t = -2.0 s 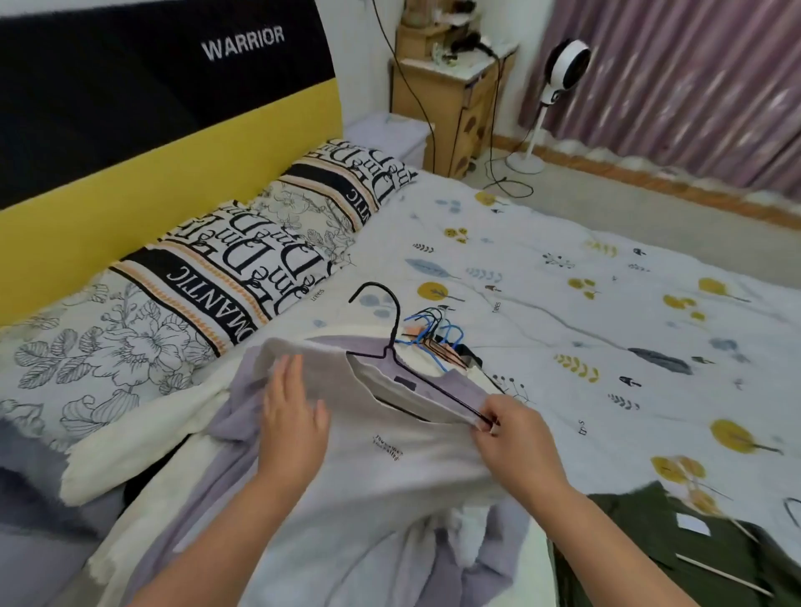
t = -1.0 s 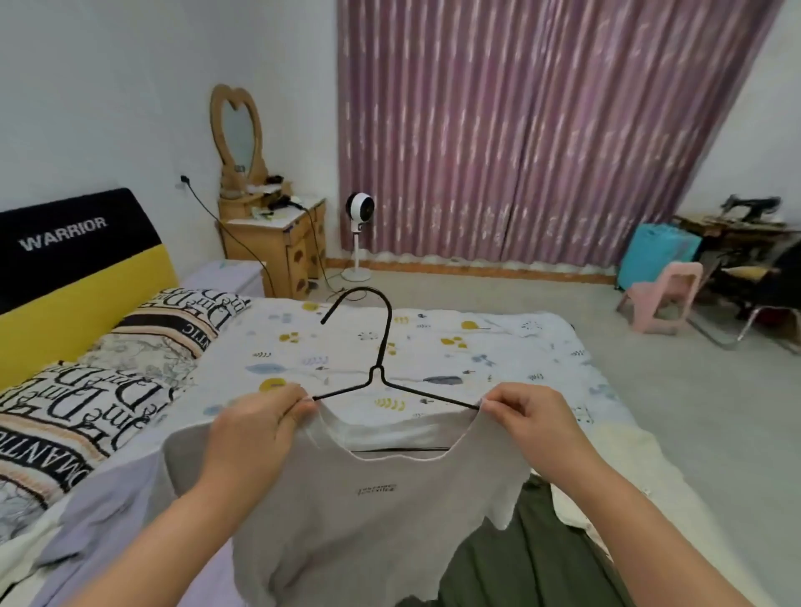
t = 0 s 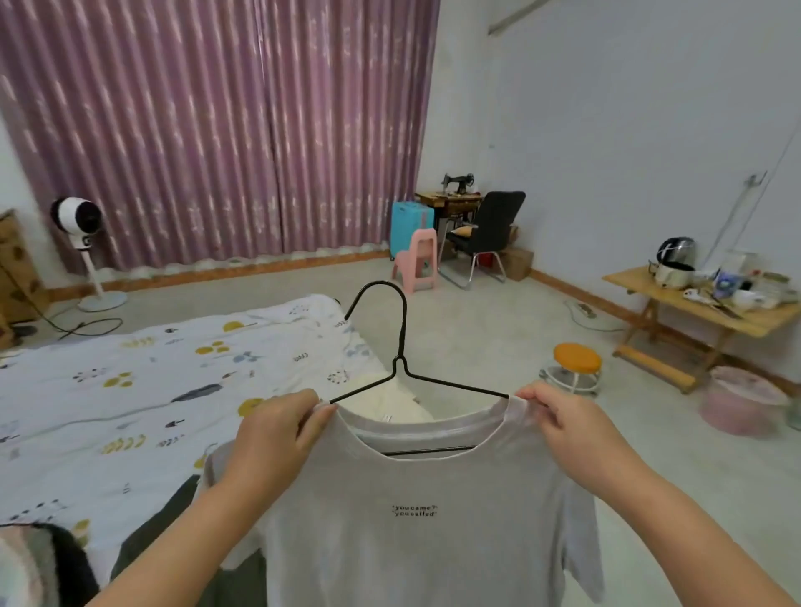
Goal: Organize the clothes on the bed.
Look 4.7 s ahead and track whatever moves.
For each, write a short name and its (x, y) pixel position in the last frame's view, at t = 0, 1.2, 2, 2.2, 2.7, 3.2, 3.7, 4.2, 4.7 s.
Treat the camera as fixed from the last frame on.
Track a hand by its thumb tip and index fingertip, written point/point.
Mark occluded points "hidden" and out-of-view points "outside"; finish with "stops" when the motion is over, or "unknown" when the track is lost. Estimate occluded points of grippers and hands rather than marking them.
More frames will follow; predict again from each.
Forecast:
light grey T-shirt on black hanger: (413, 544) (449, 322) (358, 299) (341, 312) (323, 344) (318, 359) stops
left hand: (329, 404)/(303, 430) (383, 284)/(388, 285) (321, 292)/(307, 267) (337, 333)/(318, 309) (335, 358)/(332, 365) (344, 369)/(328, 366) (333, 350)/(327, 356) (354, 373)/(343, 383) (422, 479)/(406, 495)
right hand: (534, 409)/(507, 403) (489, 272)/(488, 275) (380, 257)/(368, 255) (359, 270)/(350, 271) (328, 299)/(325, 302) (321, 337)/(317, 331) (347, 331)/(342, 335) (389, 344)/(378, 347) (432, 390)/(413, 394)

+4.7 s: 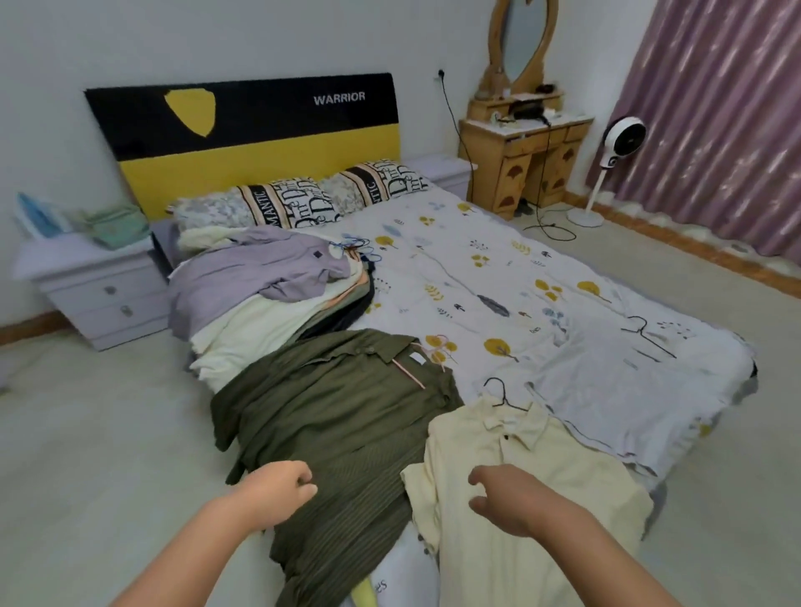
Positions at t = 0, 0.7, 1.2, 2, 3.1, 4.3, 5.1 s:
purple T-shirt on blue hanger: (257, 273) (257, 273) (257, 273) (257, 273) (281, 279) (202, 200) (76, 166)
left hand: (316, 482)/(313, 472) (174, 534)/(182, 523) (18, 478)/(12, 474) (158, 282)/(154, 281) (270, 276)/(271, 280) (216, 150)/(221, 154) (95, 103)/(113, 102)
right hand: (466, 489)/(464, 465) (370, 507)/(382, 489) (163, 458)/(185, 448) (259, 280)/(264, 285) (333, 261)/(347, 257) (255, 185)/(247, 177) (154, 138)/(142, 138)

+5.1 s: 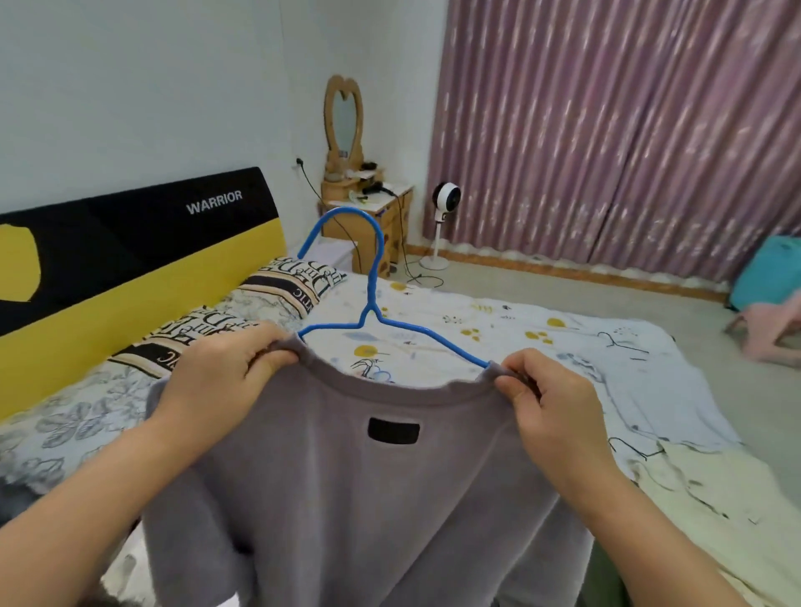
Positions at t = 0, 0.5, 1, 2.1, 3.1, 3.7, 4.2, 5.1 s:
purple T-shirt on blue hanger: (376, 519) outside outside outside outside (761, 519) (745, 530) (746, 535)
left hand: (292, 350)/(302, 331) (442, 476)/(441, 464) outside outside outside (673, 467)/(675, 478) (685, 520)/(672, 530) outside/(785, 559)
right hand: (497, 373)/(496, 384) (734, 598)/outside outside outside outside (783, 585)/(768, 554) (751, 547)/(738, 533) outside

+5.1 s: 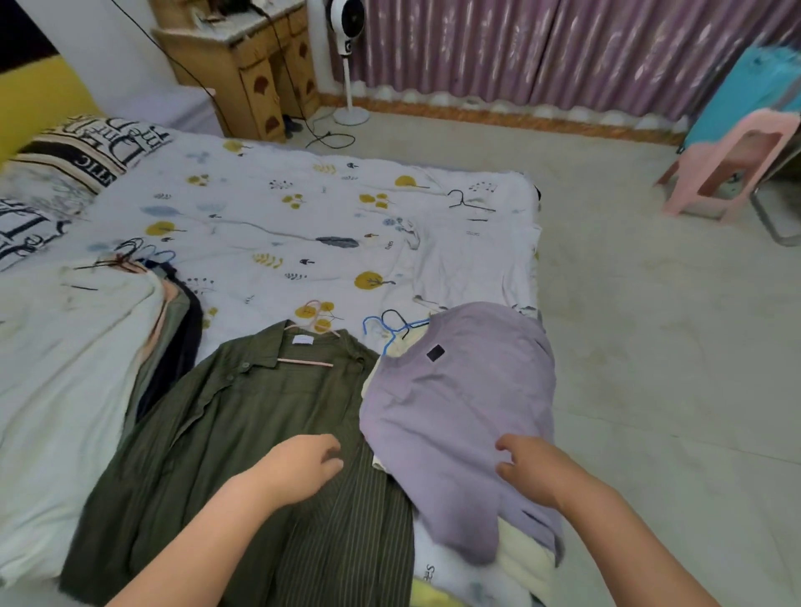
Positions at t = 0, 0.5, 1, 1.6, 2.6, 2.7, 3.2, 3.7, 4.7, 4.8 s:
cream collared cardigan on black hanger: (63, 344) (63, 344) (63, 344) (63, 344) (63, 344) (63, 344) (37, 339) outside outside outside
left hand: (343, 453)/(343, 438) (99, 568)/(114, 538) outside outside (2, 314)/(2, 301) outside/(6, 306) outside outside outside outside
right hand: (494, 459)/(492, 435) (319, 516)/(328, 482) outside/(26, 529) (13, 374)/(37, 367) (112, 284)/(135, 268) (118, 287)/(143, 275) (68, 267)/(75, 275) outside outside outside

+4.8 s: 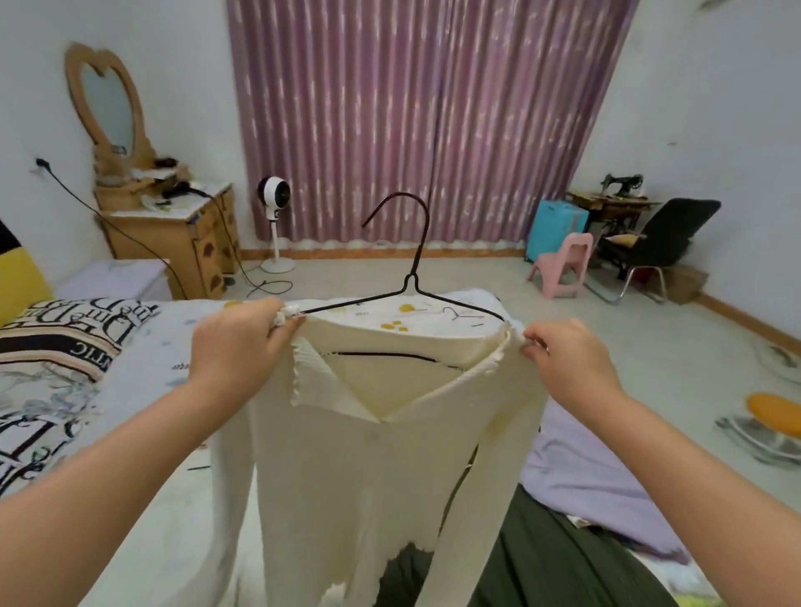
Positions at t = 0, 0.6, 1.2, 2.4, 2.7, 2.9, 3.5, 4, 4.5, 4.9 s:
cream collared cardigan on black hanger: (376, 457) (547, 424) (528, 348) (411, 358) (406, 383) stops
left hand: (295, 311)/(264, 334) (462, 327)/(457, 321) (458, 253)/(456, 259) (381, 299)/(371, 283) (416, 389)/(399, 381) (409, 407)/(398, 392) (423, 395)/(416, 401) (443, 426)/(432, 430) (387, 531)/(374, 533) (241, 554)/(234, 553)
right hand: (525, 341)/(523, 337) (651, 320)/(649, 326) (611, 246)/(608, 250) (448, 291)/(450, 277) (431, 384)/(429, 372) (438, 398)/(433, 390) (469, 394)/(464, 397) (527, 409)/(522, 412) (509, 499)/(498, 497) (362, 515)/(362, 518)

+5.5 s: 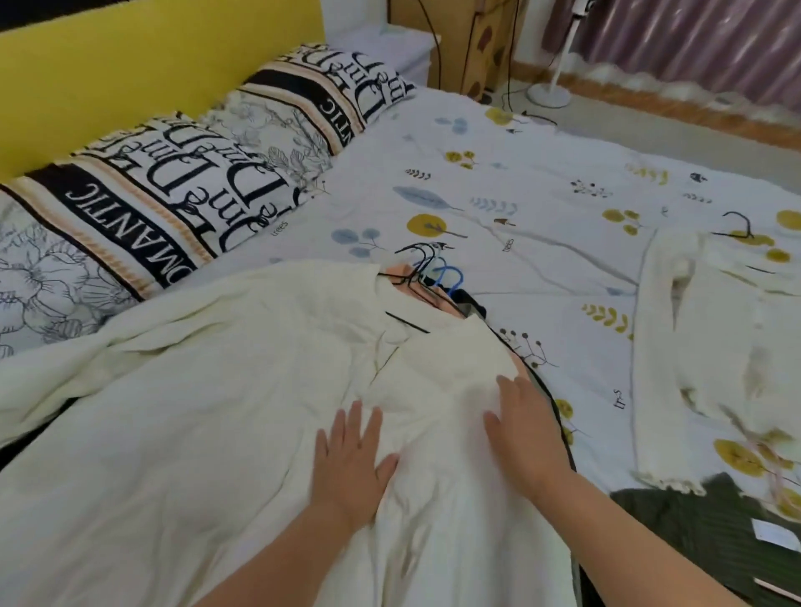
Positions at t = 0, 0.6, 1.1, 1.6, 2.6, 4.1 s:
cream puffer jacket on black hanger: (300, 451) (310, 466) (247, 520) hidden hidden outside
left hand: (401, 447)/(376, 400) (392, 448)/(377, 407) (136, 300)/(52, 204) unknown
right hand: (487, 402)/(500, 369) (427, 333)/(444, 336) (479, 363)/(526, 382) unknown

